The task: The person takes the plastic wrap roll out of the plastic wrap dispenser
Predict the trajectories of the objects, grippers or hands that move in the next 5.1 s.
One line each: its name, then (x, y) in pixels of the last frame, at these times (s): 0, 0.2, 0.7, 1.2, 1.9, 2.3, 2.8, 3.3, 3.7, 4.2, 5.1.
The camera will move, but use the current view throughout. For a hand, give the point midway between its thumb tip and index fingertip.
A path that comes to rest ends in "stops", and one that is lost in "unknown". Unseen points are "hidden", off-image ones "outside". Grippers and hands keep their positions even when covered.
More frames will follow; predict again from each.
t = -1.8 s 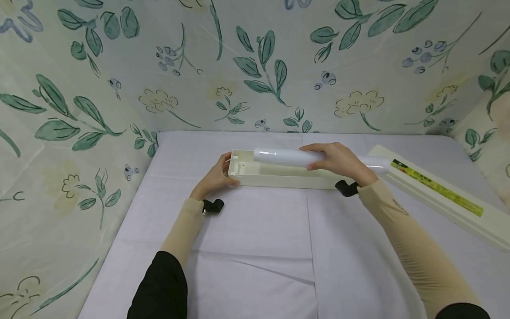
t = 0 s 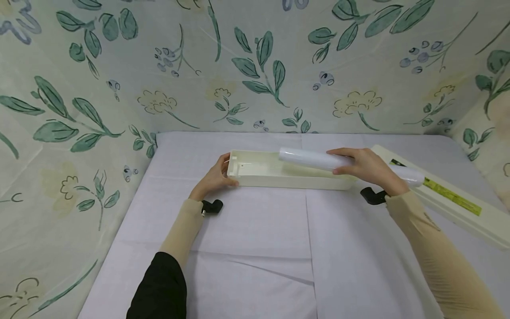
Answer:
plastic wrap roll: (351, 166) (355, 167) (366, 170) (376, 172) (387, 177) (397, 181) (409, 186) (421, 190) (428, 194) (434, 198) (427, 204)
right hand: (336, 162) (339, 163) (349, 164) (359, 167) (371, 170) (379, 172) (392, 175) (406, 179) (414, 182) (424, 187) (421, 198)

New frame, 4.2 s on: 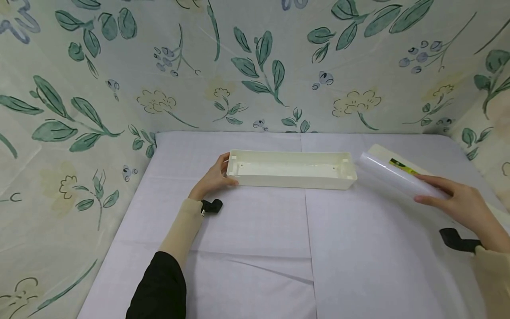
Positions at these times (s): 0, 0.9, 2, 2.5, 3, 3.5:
plastic wrap roll: (433, 198) (426, 204) (421, 210) stops
right hand: (423, 186) (420, 197) (413, 201) (416, 194) (412, 179) (402, 166)

